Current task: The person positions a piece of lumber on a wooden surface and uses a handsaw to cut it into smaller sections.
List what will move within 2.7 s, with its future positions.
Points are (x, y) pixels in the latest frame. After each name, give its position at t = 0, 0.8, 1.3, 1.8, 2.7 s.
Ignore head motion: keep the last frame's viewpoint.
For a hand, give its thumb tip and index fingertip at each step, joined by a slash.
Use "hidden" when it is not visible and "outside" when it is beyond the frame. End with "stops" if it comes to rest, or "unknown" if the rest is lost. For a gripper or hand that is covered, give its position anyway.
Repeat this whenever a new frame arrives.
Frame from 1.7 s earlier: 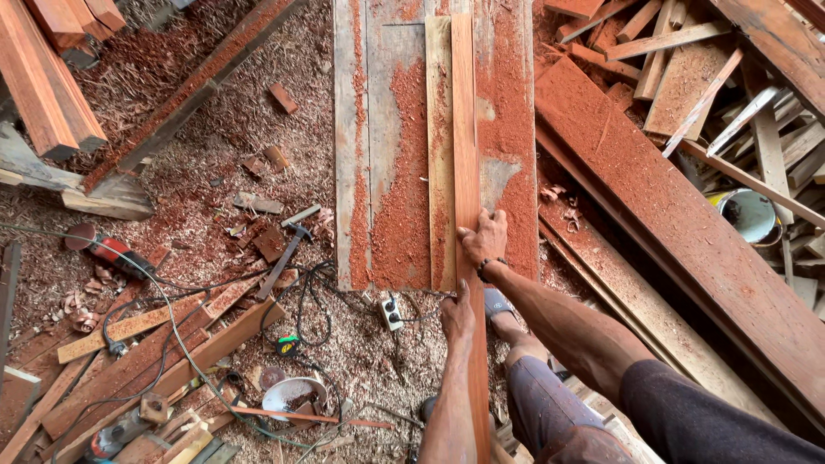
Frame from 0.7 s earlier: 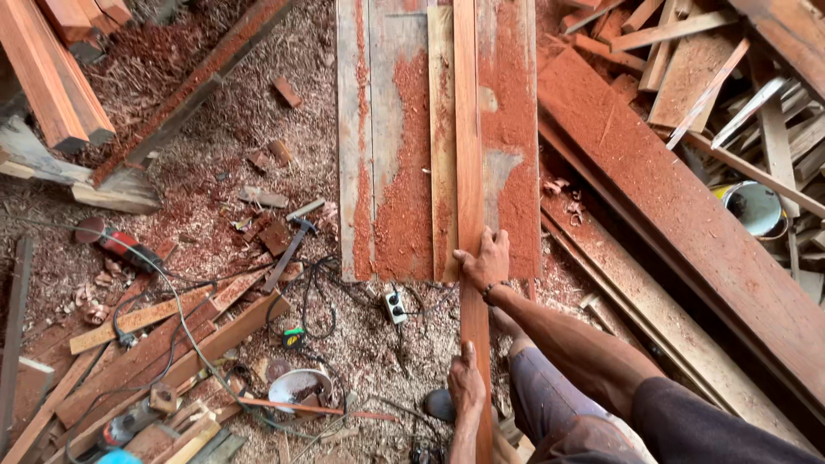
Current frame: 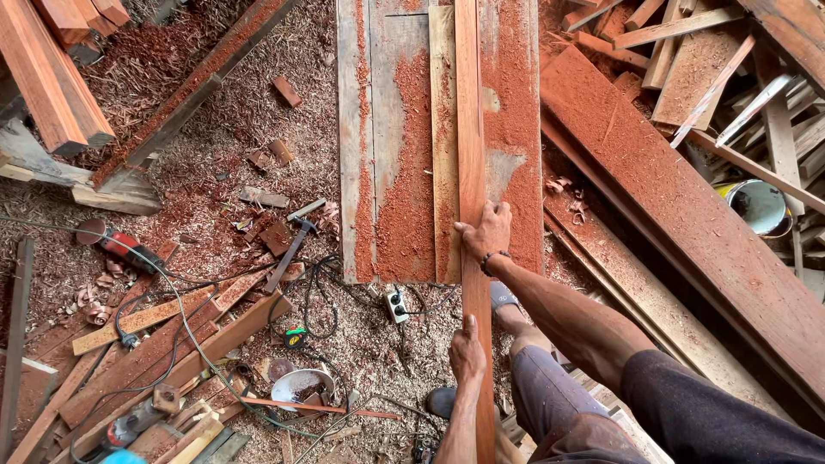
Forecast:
reddish-brown wooden plank: (473, 200) (473, 197) (476, 184) (474, 183) (474, 161)
left hand: (468, 318)/(479, 342) (470, 276)/(479, 307) (473, 341)/(483, 364) (469, 322)/(479, 345) (469, 276)/(476, 302)
right hand: (456, 223)/(483, 215) (455, 242)/(486, 224) (456, 215)/(487, 211) (465, 246)/(487, 236) (464, 209)/(483, 199)

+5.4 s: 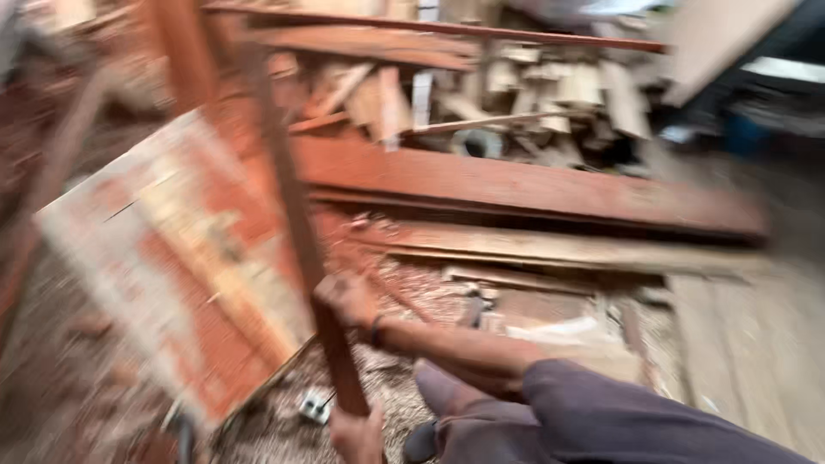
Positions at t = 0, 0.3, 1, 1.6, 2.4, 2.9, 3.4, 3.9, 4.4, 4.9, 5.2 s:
reddish-brown wooden plank: (303, 238) (251, 274) (355, 395) (340, 376) (326, 359) (318, 349) (310, 339) (301, 334) (299, 325) (295, 315) (289, 310)
left hand: (379, 400)/(351, 408) (370, 416)/(341, 407) (397, 460)/(417, 463) (368, 429)/(387, 432) (349, 405)/(371, 411) (342, 392)/(362, 399) (326, 377)/(349, 385) (318, 361)/(338, 375) (297, 358)/(321, 366) (403, 422)/(376, 439) (396, 426)/(378, 429)
right hand: (331, 294)/(334, 303) (300, 360)/(312, 353) (343, 381)/(344, 375) (318, 352)/(319, 328) (306, 330)/(307, 309) (295, 319)/(297, 302) (284, 307)/(291, 298) (336, 351)/(343, 348) (335, 369)/(355, 383) (327, 350)/(348, 367) (319, 344)/(344, 356)

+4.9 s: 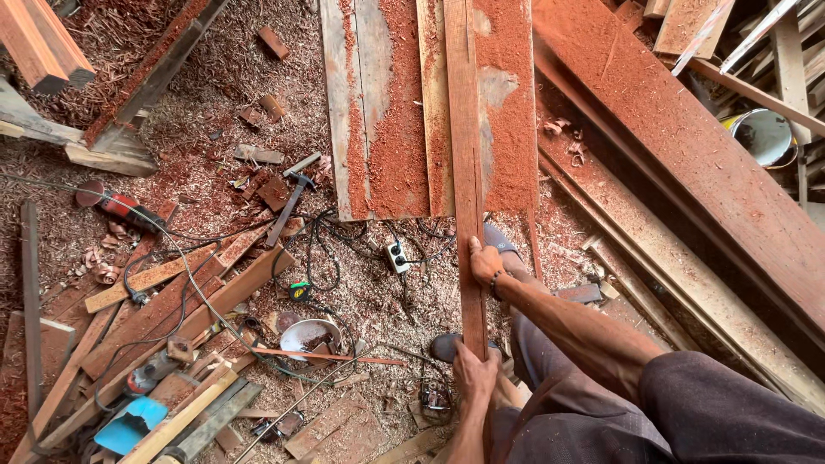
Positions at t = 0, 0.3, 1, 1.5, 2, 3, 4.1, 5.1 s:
reddish-brown wooden plank: (467, 180) (466, 172) (464, 152) (465, 136) (463, 124) (296, 186) outside outside
left hand: (491, 348)/(454, 338) (487, 348)/(465, 334) (484, 324)/(468, 316) (485, 302)/(468, 294) (485, 287)/(467, 279) (370, 428)/(354, 426) outside outside
right hand: (472, 235)/(474, 263) (471, 226)/(476, 251) (466, 202)/(490, 212) (467, 178)/(492, 191) (466, 161)/(492, 175) (268, 256)/(287, 276) (117, 55)/(136, 67) outside

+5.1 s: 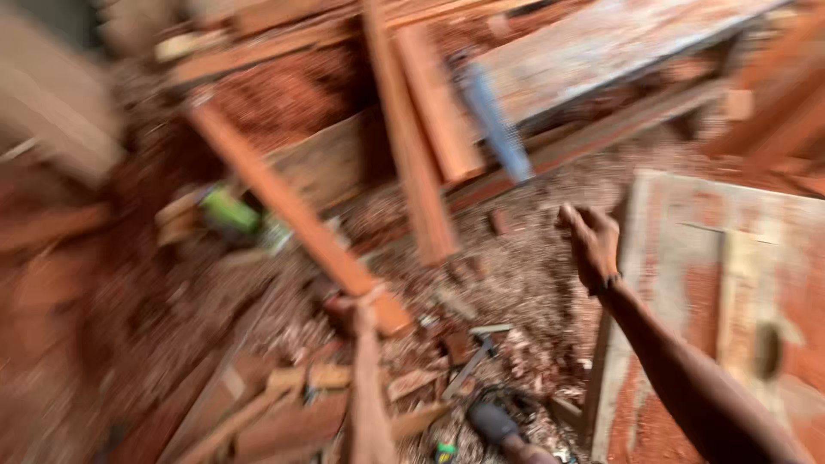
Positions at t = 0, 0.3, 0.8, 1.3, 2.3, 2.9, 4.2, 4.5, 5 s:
orange plank with striped grain: (297, 217) (356, 404) outside outside outside outside outside outside outside
left hand: (384, 285)/(348, 289) outside outside outside outside outside outside outside outside
right hand: (563, 205)/(563, 211) (398, 412)/(401, 395) outside outside outside outside (740, 456)/(762, 455) (741, 463)/(755, 454) outside

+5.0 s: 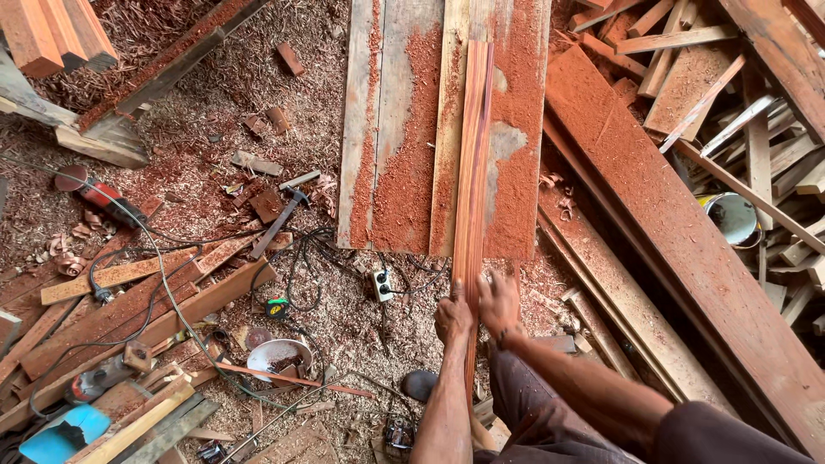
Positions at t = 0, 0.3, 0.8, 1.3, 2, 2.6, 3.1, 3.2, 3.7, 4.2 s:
orange plank with striped grain: (469, 235) (470, 225) (468, 237) (468, 240) (469, 212) (472, 200) (474, 184) (474, 182) (476, 171) (474, 162)
left hand: (457, 282)/(461, 309) (460, 266)/(464, 295) (449, 407)/(453, 422) (448, 385)/(456, 406) (451, 351)/(455, 369) (456, 322)/(462, 342) (462, 294)/(462, 318) (462, 288)/(462, 312) (462, 267)/(463, 291) (456, 297)/(464, 319)
right hand: (479, 276)/(489, 270) (475, 319)/(458, 328) (469, 297)/(473, 320) (469, 271)/(464, 296) (468, 238)/(469, 270) (468, 236)/(482, 233) (463, 211)/(488, 207) (461, 212)/(483, 208) (446, 235)/(488, 220) (448, 209)/(481, 207)

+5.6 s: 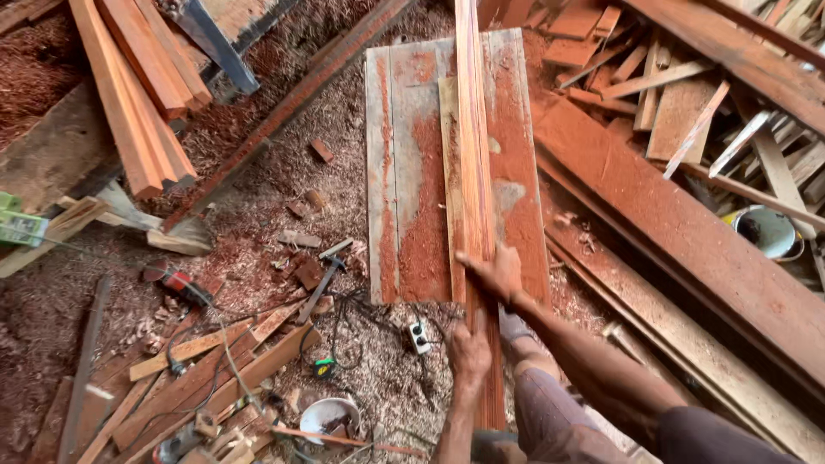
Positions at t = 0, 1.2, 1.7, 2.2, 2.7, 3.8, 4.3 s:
orange plank with striped grain: (476, 193) (562, 263) (492, 386) (489, 352) (489, 344) (486, 311) (487, 306)
left hand: (479, 311)/(480, 330) (538, 437)/(501, 408) outside (487, 427)/(492, 441) (484, 411)/(492, 426) (485, 372)/(489, 389) (484, 362)/(485, 380)
right hand: (453, 263)/(486, 258) (544, 314)/(541, 325) (491, 351)/(493, 342) (484, 317)/(496, 314) (486, 303)/(495, 299) (505, 333)/(506, 330) (495, 396)/(497, 412)

